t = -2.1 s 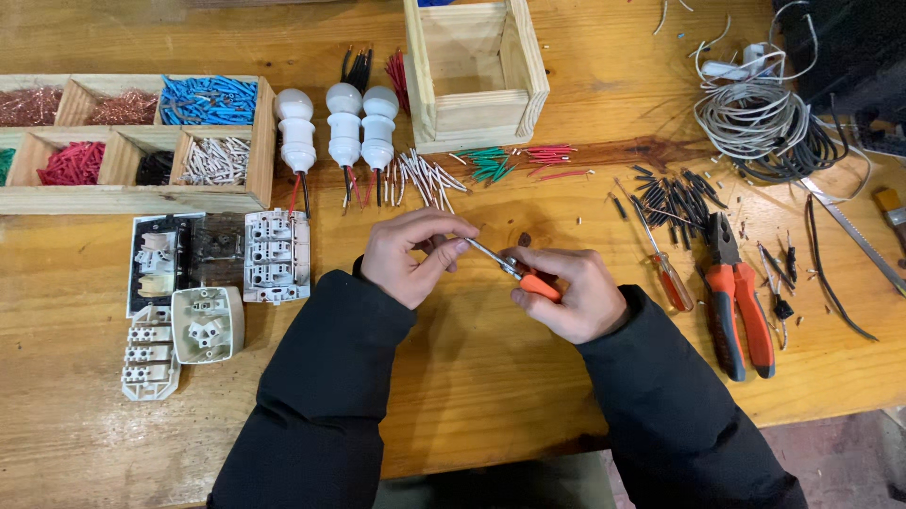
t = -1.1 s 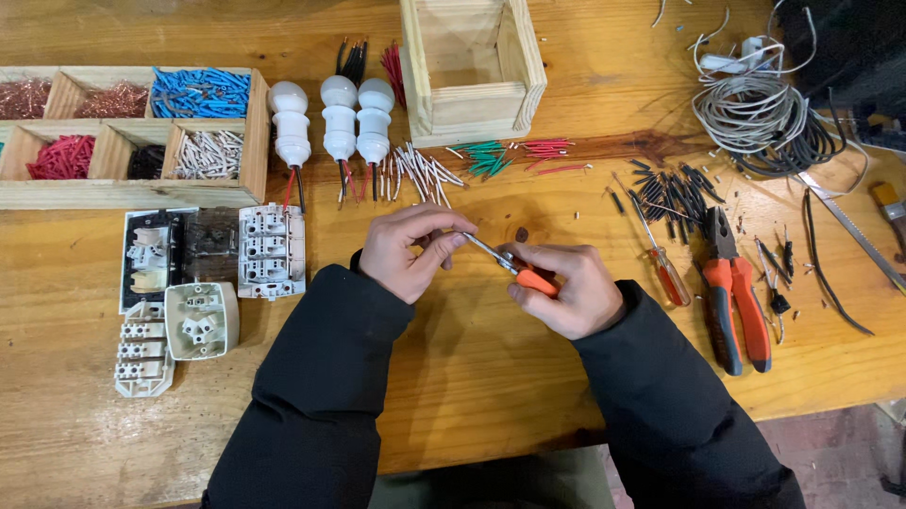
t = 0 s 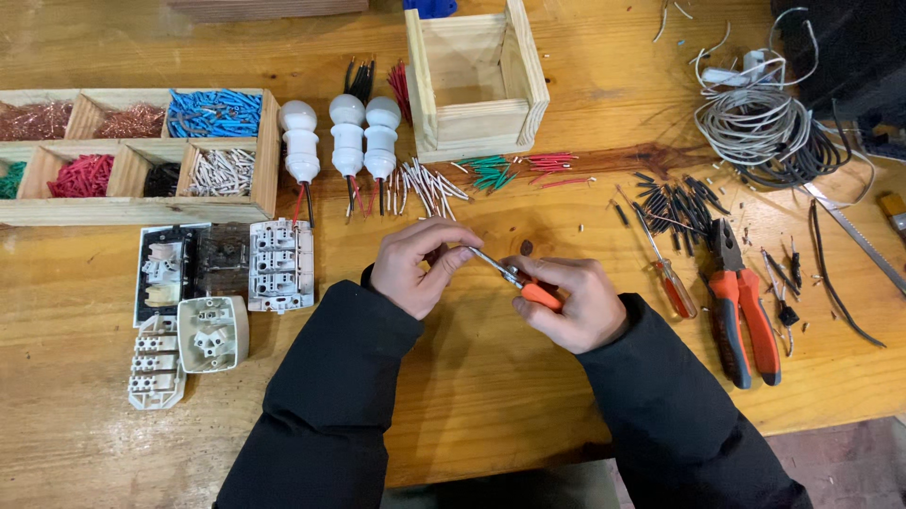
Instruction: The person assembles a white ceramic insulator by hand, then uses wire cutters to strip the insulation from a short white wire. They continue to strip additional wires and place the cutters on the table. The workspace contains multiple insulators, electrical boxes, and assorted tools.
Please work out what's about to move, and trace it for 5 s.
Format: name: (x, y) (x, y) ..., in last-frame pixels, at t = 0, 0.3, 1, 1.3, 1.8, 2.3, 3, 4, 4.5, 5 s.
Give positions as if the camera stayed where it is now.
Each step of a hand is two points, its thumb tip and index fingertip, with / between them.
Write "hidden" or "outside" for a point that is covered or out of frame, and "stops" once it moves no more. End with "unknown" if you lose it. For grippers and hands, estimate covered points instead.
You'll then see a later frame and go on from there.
orange-handled cutting shears: (522, 284) (523, 284) (526, 275) (522, 281) (520, 281) (520, 283) (521, 285) (569, 246) (608, 230) (580, 235)
short white wire: hidden hidden (471, 235) (466, 238) (465, 238) (466, 242) (466, 246) (456, 227) (451, 219) (451, 219)
left hand: (474, 242)/(480, 242) (473, 242)/(479, 241) (483, 248)/(476, 229) (480, 243)/(480, 232) (476, 242)/(478, 230) (479, 244)/(481, 235) (479, 249)/(479, 240) (473, 238)/(480, 232) (526, 302)/(525, 275) (536, 301)/(531, 304)
right hand: (511, 301)/(503, 267) (514, 303)/(507, 270) (520, 292)/(513, 271) (515, 295)/(512, 264) (503, 298)/(506, 253) (513, 303)/(511, 264) (510, 301)/(503, 267) (562, 258)/(535, 240) (628, 233)/(583, 215) (603, 229)/(546, 220)

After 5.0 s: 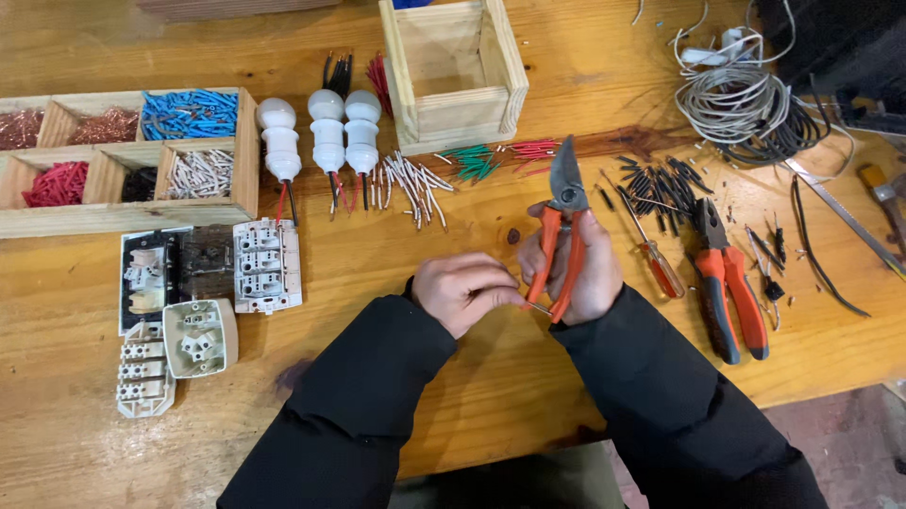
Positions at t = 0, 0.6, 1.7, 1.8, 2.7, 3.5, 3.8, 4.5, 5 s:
orange-handled cutting shears: (565, 219) (562, 218) (584, 221) stops
long white spliced wire: (764, 269) (764, 269) (764, 269) (764, 269) (764, 269) (762, 269) (796, 278) (552, 284) (499, 220)
piece of black electrical tape: (773, 290) (773, 290) (773, 290) (773, 290) (773, 290) (774, 290) (809, 298) (583, 303) (512, 247)
left hand: (524, 287)/(520, 290) (502, 264)/(495, 265) (438, 307)/(441, 304) (438, 296)/(444, 292) (589, 251)/(600, 238) (706, 349)/(707, 343) (709, 353)/(707, 343) (572, 298)/(570, 307) (502, 238)/(499, 228)
right hand: (588, 212)/(532, 207) (540, 237)/(567, 198) (471, 295)/(474, 293) (477, 286)/(480, 282) (638, 349)/(633, 350) (784, 314)/(786, 316) (819, 324)/(816, 329) (610, 321)/(610, 319) (512, 253)/(508, 251)

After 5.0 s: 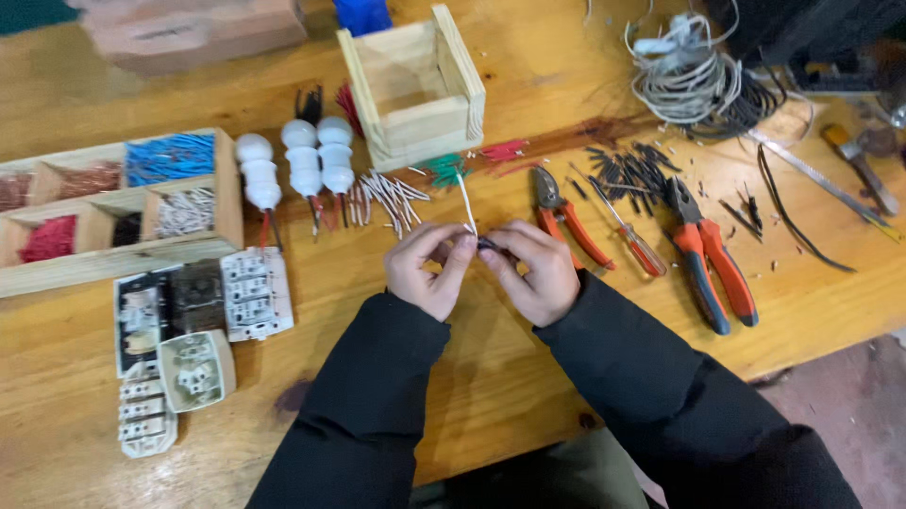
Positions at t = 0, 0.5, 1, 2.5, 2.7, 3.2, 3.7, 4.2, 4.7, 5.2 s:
long white spliced wire: (470, 219) (478, 246) (469, 238) (462, 247) (443, 238) (430, 236) (428, 235) (431, 239) (470, 258) (453, 243)
piece of black electrical tape: (484, 243) (497, 257) (503, 245) (510, 237) (481, 245) (472, 264) (462, 265) (469, 269) (512, 250) (497, 288)
left hand: (472, 234)/(469, 226) (492, 247)/(493, 241) (488, 253)/(487, 244) (490, 247)/(482, 236) (466, 237)/(461, 232) (451, 229)/(441, 244) (441, 230)/(432, 239) (454, 236)/(437, 242) (494, 266)/(483, 247) (478, 240)/(470, 255)
right hand: (484, 248)/(481, 247) (499, 252)/(496, 266) (507, 237)/(503, 241) (524, 226)/(516, 227) (496, 258)/(484, 256) (492, 277)/(477, 280) (478, 284)/(469, 288) (480, 283)/(467, 277) (511, 245)/(505, 244) (511, 289)/(483, 276)

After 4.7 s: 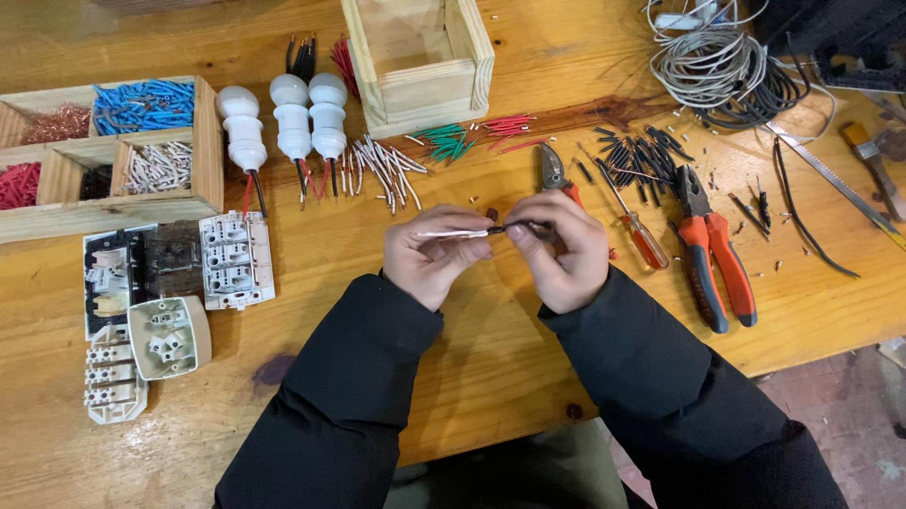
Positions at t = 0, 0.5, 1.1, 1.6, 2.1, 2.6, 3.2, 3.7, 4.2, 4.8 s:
long white spliced wire: (467, 233) (449, 217) (458, 225) (451, 218) (439, 208) (462, 220) (477, 221) (468, 217) (471, 215) (475, 207)
piece of black electrical tape: (512, 228) (494, 268) (513, 229) (491, 268) (517, 223) (542, 206) (565, 185) (513, 239) (510, 257) (512, 252)
left hand: (492, 243)/(482, 223) (476, 215)/(466, 230) (485, 227)/(488, 213) (470, 211)/(469, 229) (443, 200)/(439, 211) (461, 207)/(458, 209) (476, 216)/(486, 208) (470, 212)/(467, 191) (468, 215)/(459, 204) (478, 219)/(473, 211)
right hand: (512, 222)/(505, 220) (511, 269)/(480, 254) (514, 221)/(513, 223) (502, 276)/(482, 262) (521, 224)/(549, 178) (539, 209)/(554, 172) (548, 193)/(554, 167) (510, 234)/(493, 231) (481, 263)/(480, 258) (484, 256)/(487, 255)

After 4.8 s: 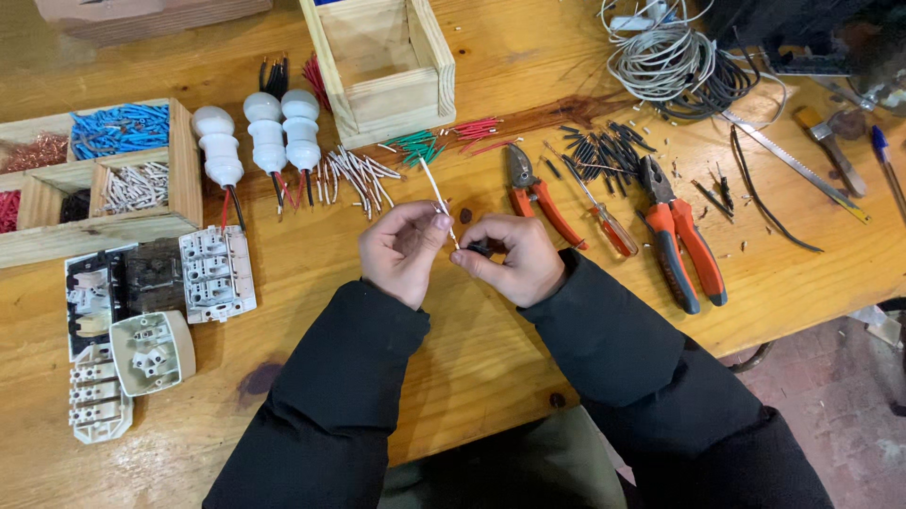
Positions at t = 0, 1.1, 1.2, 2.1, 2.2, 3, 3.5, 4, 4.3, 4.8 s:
long white spliced wire: (443, 206) (481, 223) (481, 221) (490, 216) (488, 219) (494, 218) (478, 229) (474, 225) (465, 248) (471, 269)
piece of black electrical tape: (483, 247) (517, 216) (517, 215) (514, 226) (513, 228) hidden hidden (515, 224) (543, 242) (758, 206)
left hand: (446, 218)/(442, 210) (440, 217)/(441, 218) (443, 218)/(443, 218) (467, 228)/(461, 214) (470, 228)/(466, 216) (471, 231)/(465, 221) (472, 243)/(468, 224) (482, 246)/(478, 221) (479, 248)/(476, 224) (485, 253)/(485, 216)
right hand: (455, 254)/(459, 252) (494, 210)/(487, 216) (497, 208)/(494, 214) (481, 224)/(477, 222) (481, 227)/(474, 225) (478, 223)/(471, 224) (489, 214)/(483, 215) (480, 224)/(478, 214) (500, 239)/(506, 226) (726, 197)/(742, 184)

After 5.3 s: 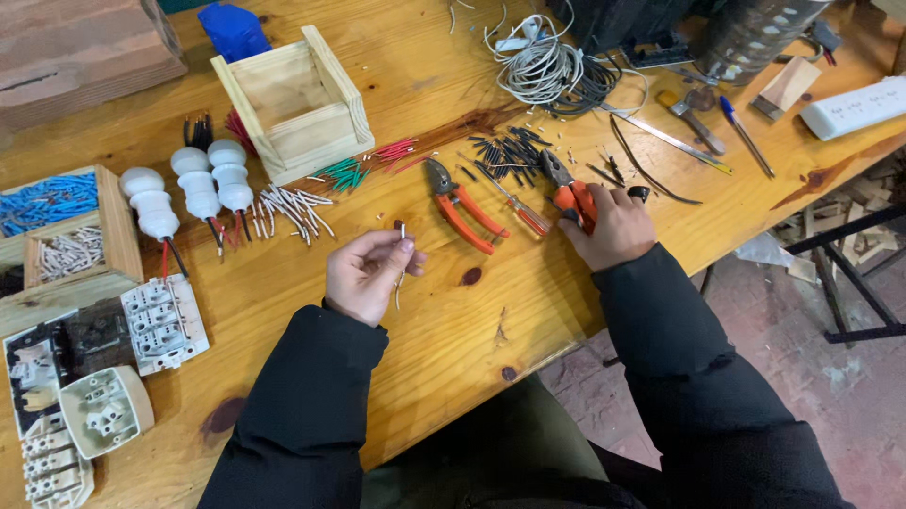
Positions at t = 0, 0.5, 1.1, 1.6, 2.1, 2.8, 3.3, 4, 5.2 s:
orange and grey combination pliers: (575, 201) (569, 190) (576, 203) (615, 230) (691, 273) (701, 269) (700, 285) (708, 302) (638, 259)
long white spliced wire: (401, 263) (413, 243) (431, 252) (523, 254) (649, 256) (641, 296) hidden hidden hidden
left hand: (413, 245)/(412, 236) (422, 253)/(418, 243) (439, 265)/(433, 254) (552, 264)/(558, 252) (646, 265)/(647, 257) (648, 286)/(658, 281) (655, 294)/(672, 294) (667, 336)/(674, 341) (612, 259)/(598, 263)
right hand: (565, 225)/(589, 189) (539, 224)/(548, 205) (564, 231)/(588, 199) (598, 261)/(591, 222) (688, 273)/(680, 220) (687, 263)/(690, 225) (670, 251)/(689, 247) (666, 274)/(680, 255) (627, 257)/(634, 238)

